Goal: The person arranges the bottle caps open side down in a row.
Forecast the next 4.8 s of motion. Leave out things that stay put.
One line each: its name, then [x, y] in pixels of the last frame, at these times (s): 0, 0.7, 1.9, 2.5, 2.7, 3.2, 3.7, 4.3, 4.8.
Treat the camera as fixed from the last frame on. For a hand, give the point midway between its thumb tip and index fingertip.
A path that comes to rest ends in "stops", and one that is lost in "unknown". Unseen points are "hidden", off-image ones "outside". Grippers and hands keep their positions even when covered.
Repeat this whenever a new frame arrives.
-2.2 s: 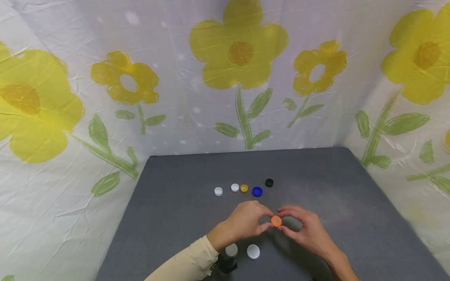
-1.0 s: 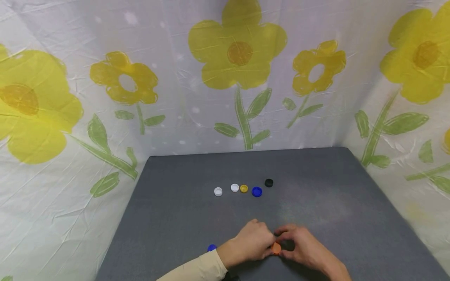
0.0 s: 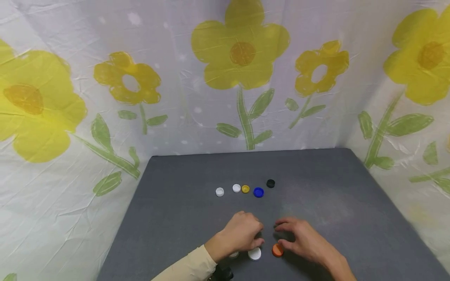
left hand: [256, 237] [231, 214] [208, 196] [209, 191] [210, 190] [211, 190] [214, 193] stops
right hand: [272, 235] [254, 215] [237, 193] [226, 189] [223, 189] [219, 190] [216, 192] stops

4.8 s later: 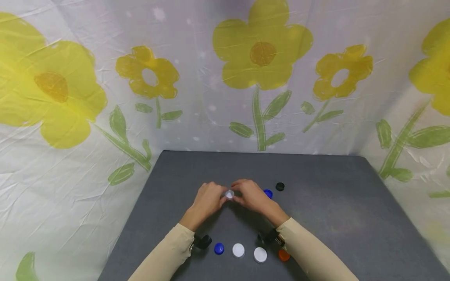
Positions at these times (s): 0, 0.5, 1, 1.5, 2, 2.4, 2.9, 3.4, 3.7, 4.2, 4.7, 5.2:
small plain white bottle cap: [229, 194] [231, 201] [232, 207] [234, 206] [232, 203] [231, 203] [233, 204] [233, 202] [230, 205] [224, 214] [222, 220] [221, 223]
left hand: [224, 194] [225, 201] [226, 207] [227, 206] [226, 204] [227, 205] [228, 207] [226, 203] [224, 206] [219, 215] [215, 220] [215, 223]
right hand: [227, 194] [227, 201] [229, 207] [230, 205] [232, 203] [232, 203] [231, 203] [230, 203] [228, 205] [223, 214] [220, 219] [219, 223]

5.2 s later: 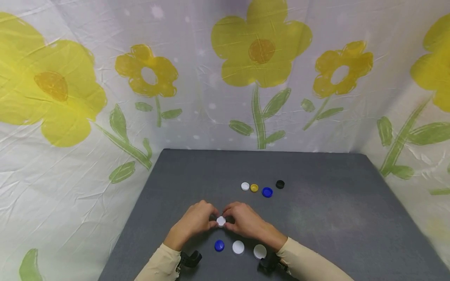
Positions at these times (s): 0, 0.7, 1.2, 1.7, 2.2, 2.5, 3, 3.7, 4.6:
left hand: [215, 221] [213, 225] [215, 206] [224, 187] [235, 183] [237, 185] [238, 187] stops
right hand: [219, 221] [219, 224] [230, 203] [243, 185] [244, 184] [244, 186] [243, 188] stops

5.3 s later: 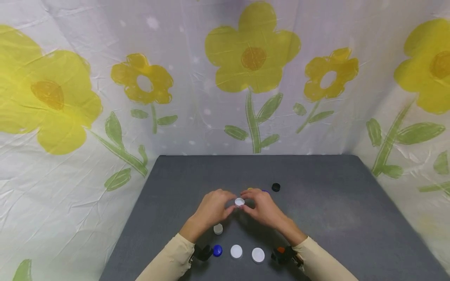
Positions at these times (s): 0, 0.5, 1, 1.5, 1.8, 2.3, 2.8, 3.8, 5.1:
white bottle cap with green logo: [240, 201] [238, 202] [236, 200] [236, 202] [237, 201] [238, 203] [237, 218] [237, 229] [237, 229]
left hand: [232, 202] [234, 202] [231, 200] [230, 201] [231, 201] [232, 203] [231, 218] [229, 229] [240, 187]
right hand: [236, 202] [235, 203] [237, 200] [235, 202] [235, 202] [236, 203] [235, 218] [234, 229] [252, 188]

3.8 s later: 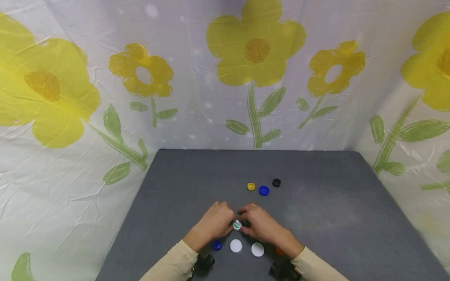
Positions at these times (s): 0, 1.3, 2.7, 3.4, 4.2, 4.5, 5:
yellow bottle cap: [251, 187] [251, 187] [251, 187] [250, 189] [249, 196] stops
left hand: [229, 225] [241, 183] [244, 187] [243, 189] [242, 195] stops
right hand: [234, 225] [252, 184] [248, 188] [248, 189] [244, 195] stops

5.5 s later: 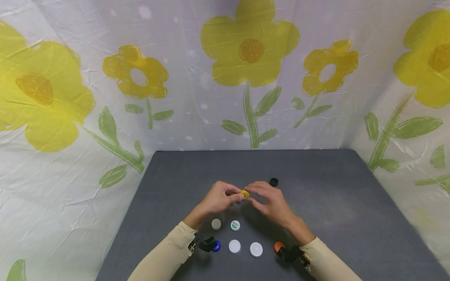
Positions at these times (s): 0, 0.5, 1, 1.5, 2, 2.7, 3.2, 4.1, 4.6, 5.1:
yellow bottle cap: [245, 194] [247, 195] [251, 195] [253, 208] [253, 221] [254, 227] stops
left hand: [240, 196] [242, 196] [245, 196] [248, 207] [248, 220] [246, 226] [244, 213] [251, 188] [253, 191] [254, 191]
right hand: [243, 194] [244, 195] [249, 196] [250, 208] [250, 221] [250, 226] [257, 210] [261, 188] stops

